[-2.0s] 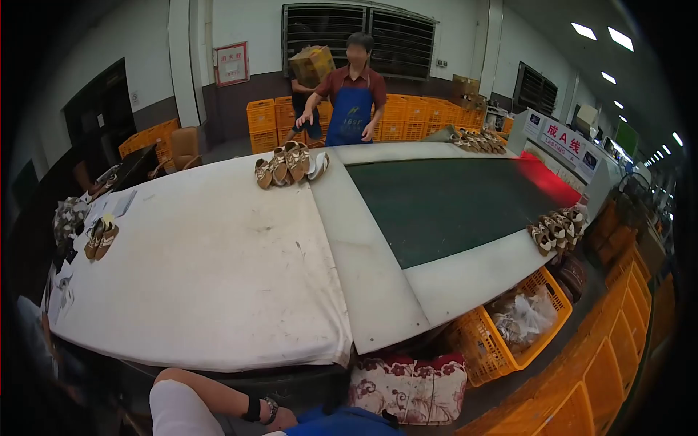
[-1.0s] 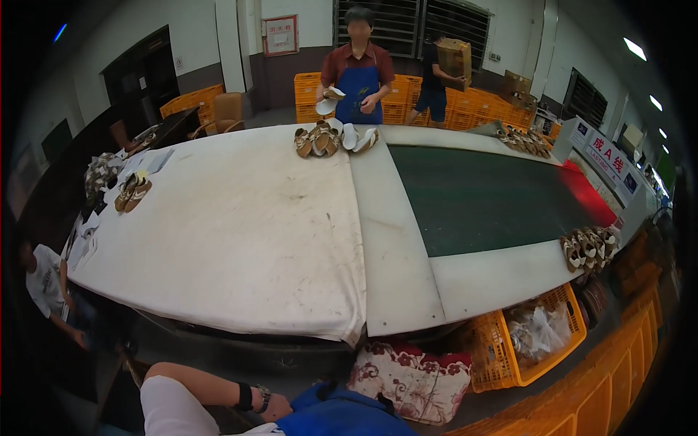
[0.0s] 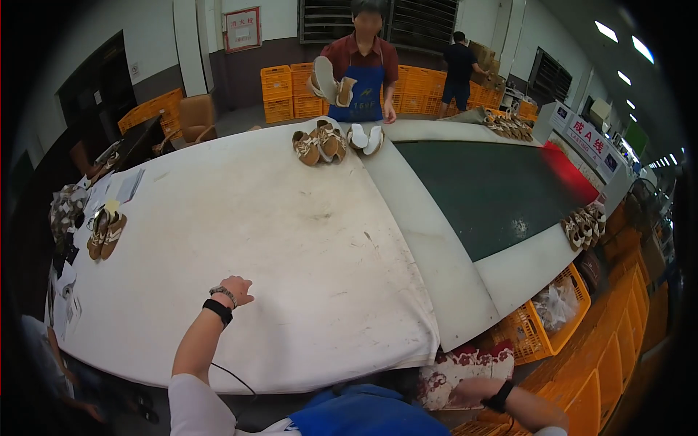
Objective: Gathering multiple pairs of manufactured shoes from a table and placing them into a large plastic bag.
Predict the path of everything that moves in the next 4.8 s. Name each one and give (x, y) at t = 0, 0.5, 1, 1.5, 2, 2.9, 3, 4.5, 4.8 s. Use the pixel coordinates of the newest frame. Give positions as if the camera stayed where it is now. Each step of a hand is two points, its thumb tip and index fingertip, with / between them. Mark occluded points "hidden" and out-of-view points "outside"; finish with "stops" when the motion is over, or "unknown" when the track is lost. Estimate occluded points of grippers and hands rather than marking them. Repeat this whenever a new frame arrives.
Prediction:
brown sneaker with white stripes: hidden (353, 189) (353, 189) (354, 195) (346, 241) (349, 312) stops
brown sneaker with white stripes: hidden hidden (315, 193) (315, 193) (318, 226) (373, 295) (367, 295) (347, 286) (294, 324)
red and cream floral cushioned seat: (464, 377) (464, 377) hidden hidden hidden (473, 378) (467, 376) (488, 382) (488, 382)
left hand: (255, 300)/(249, 287) (263, 324)/(252, 297) (263, 338)/(246, 304) (284, 236)/(267, 227) (318, 263)/(309, 250) (333, 336)/(336, 304) (330, 335)/(333, 302) (310, 302)/(315, 286) (264, 323)/(272, 312)

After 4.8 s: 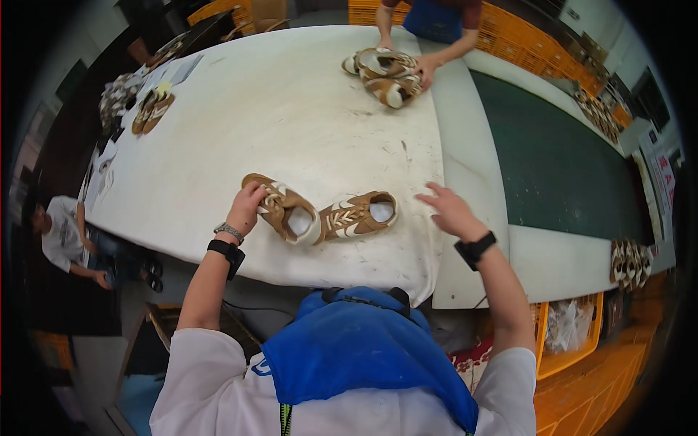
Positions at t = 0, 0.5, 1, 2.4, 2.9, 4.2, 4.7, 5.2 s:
brown sneaker with white stripes: (358, 216) (370, 204) (389, 216) (389, 216) (390, 221) (411, 226) (395, 209) (375, 228)
brown sneaker with white stripes: (281, 208) (285, 227) (350, 216) (350, 216) (355, 217) (329, 212) (321, 212) (333, 219)
brown sneaker with white stripes: hidden hidden hidden (322, 203) (320, 203) (288, 208) (282, 205) (299, 206)
brown sneaker with white stripes: hidden hidden hidden (425, 218) (427, 218) (444, 222) (435, 208) (419, 229)
left hand: (258, 201)/(269, 191) (288, 241)/(263, 214) (348, 181)/(352, 152) (312, 253)/(314, 233) (330, 260)/(330, 246) (322, 260)/(315, 244) (317, 257)/(310, 241) (320, 266)/(315, 251)
right hand: (438, 215)/(425, 203) (362, 249)/(367, 240) (408, 197)/(411, 191) (417, 267)/(421, 261) (394, 275)/(403, 262) (421, 274)/(425, 262) (400, 255)/(412, 242) (389, 278)/(390, 267)

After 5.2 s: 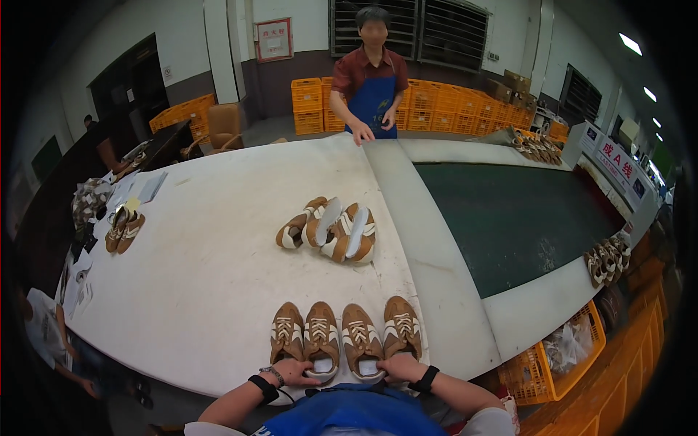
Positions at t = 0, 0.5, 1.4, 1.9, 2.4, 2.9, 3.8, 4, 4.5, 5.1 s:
brown sneaker with white stripes: (287, 336) (293, 328) (278, 349) stops
brown sneaker with white stripes: (298, 225) (298, 225) (310, 212) (285, 247) (188, 322) (204, 362) (181, 368) (158, 351) (166, 350) (149, 358)
brown sneaker with white stripes: (322, 222) (322, 222) (326, 217) (299, 259) (221, 309) (242, 333) (230, 330) (199, 318) (201, 327) (205, 336)
brown sneaker with white stripes: (341, 234) (341, 234) (337, 236) (314, 262) (233, 331) (251, 349) (237, 361) (228, 353) stops
brown sneaker with white stripes: (361, 235) (361, 235) (357, 230) (327, 257) (238, 302) (258, 323) (249, 332) (260, 332) (334, 302) (246, 332)
left hand: (320, 384)/(311, 372) (318, 378)/(319, 359) (324, 235)/(305, 228) (298, 274)/(286, 262) (226, 340)/(213, 331) (244, 349)/(231, 338) (223, 345)/(219, 333) (195, 338)/(190, 324) (206, 345)/(185, 328) (194, 348)/(173, 335)
right hand: (386, 379)/(384, 370) (392, 377)/(384, 361) (347, 239)/(370, 236) (321, 265)/(335, 245) (251, 329)/(250, 294) (263, 346)/(268, 313) (254, 350)/(249, 321) (262, 331)/(260, 306) (340, 341)/(325, 313) (245, 346)/(240, 340)

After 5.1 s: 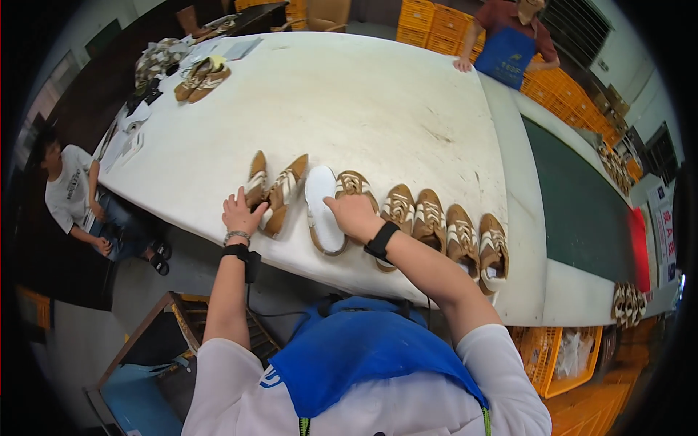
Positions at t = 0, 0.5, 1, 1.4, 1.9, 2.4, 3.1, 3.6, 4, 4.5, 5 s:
brown sneaker with white stripes: (256, 180) (256, 180) (256, 180) (256, 180) (256, 180) (256, 180) (246, 183) (234, 182) (238, 181) (279, 142) (364, 199)
brown sneaker with white stripes: (284, 195) (292, 192) (279, 193) (276, 197) (276, 197) (276, 197) (276, 197) (260, 194) (265, 194) (274, 175) (392, 204)
brown sneaker with white stripes: (356, 194) (354, 199) (354, 199) (354, 199) (357, 205) (356, 218) (355, 217) (355, 216) (357, 217) (359, 218) hidden
left hand: (266, 206)/(243, 188) (296, 226)/(288, 209) (299, 226)/(291, 209) (321, 227)/(308, 217) (315, 247)/(301, 231) (305, 240)/(290, 219) (258, 214)/(237, 184) (239, 207)/(218, 179) (240, 210)/(220, 182) (259, 172)/(261, 168) (366, 202)/(362, 197)
right hand: (340, 212)/(335, 205) (325, 261)/(312, 238) (322, 246)/(315, 221) (323, 244)/(330, 223) (357, 243)/(359, 232) (348, 255)/(353, 247) (349, 257)/(354, 247) (346, 257)/(352, 248) (349, 260)/(345, 240) (509, 264)/(521, 255) (491, 264)/(495, 248)

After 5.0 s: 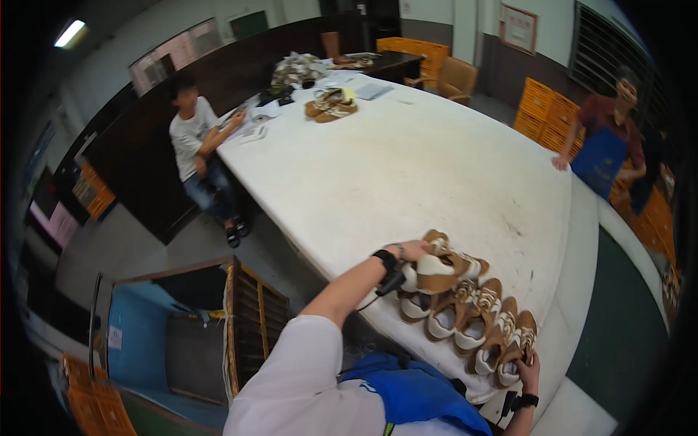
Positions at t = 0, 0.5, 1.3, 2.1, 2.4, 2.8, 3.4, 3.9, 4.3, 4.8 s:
brown sneaker with white stripes: (518, 347) (532, 344) (541, 357) stops
brown sneaker with white stripes: (428, 258) (498, 310) stops
brown sneaker with white stripes: (449, 271) (533, 331) stops
clear plastic bag of shoes: hidden hidden outside outside outside outside hidden hidden (593, 389) (596, 388)
left hand: (430, 262)/(429, 258) (492, 305)/(483, 274) (481, 387)/(501, 376) (518, 414)/(534, 404) (540, 418)/(549, 406) (553, 419)/(559, 409) (549, 419)/(556, 409) (547, 407)/(558, 396) (578, 417)/(598, 396) (616, 384)/(628, 364)
right hand: (515, 361)/(526, 348) (533, 357)/(544, 346) outside outside outside outside unknown

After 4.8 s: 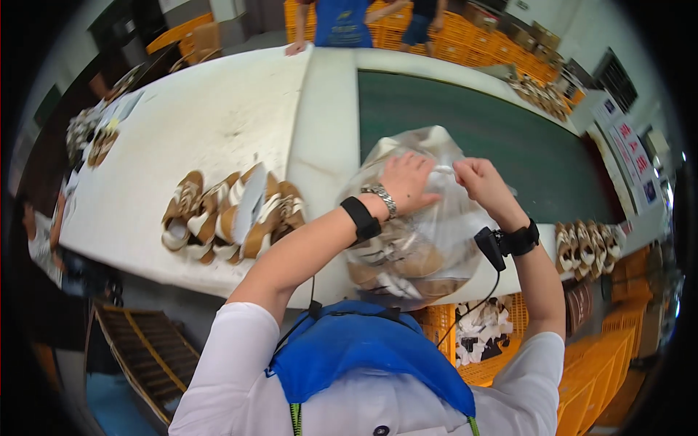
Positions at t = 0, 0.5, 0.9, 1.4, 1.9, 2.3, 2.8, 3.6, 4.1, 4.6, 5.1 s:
brown sneaker with white stripes: (250, 210) (250, 210) (250, 210) hidden hidden hidden (257, 200) (252, 200) (279, 228) (270, 235) (271, 241)
clear plastic bag of shoes: (412, 216) (465, 231) (475, 247) (473, 240) (464, 245) (451, 250) stops
left hand: (432, 197)/(432, 163) (490, 196)/(499, 189) (503, 213)/(500, 215) (399, 156)/(409, 155) (442, 116)/(456, 122) (363, 194)/(382, 199) (257, 238)/(252, 217) (254, 257)/(251, 234) (259, 248)/(257, 219) (254, 247)/(249, 227) (239, 236)/(232, 219)
right hand: (458, 166)/(467, 186) (598, 202)/(588, 227) (526, 240)/(530, 224) (593, 267)/(593, 261) (517, 350)/(513, 338) (532, 311)/(536, 302) (343, 310)/(336, 301) (268, 235)/(277, 209) (281, 256)/(286, 215) (268, 246)/(252, 219) (257, 244)/(252, 222)

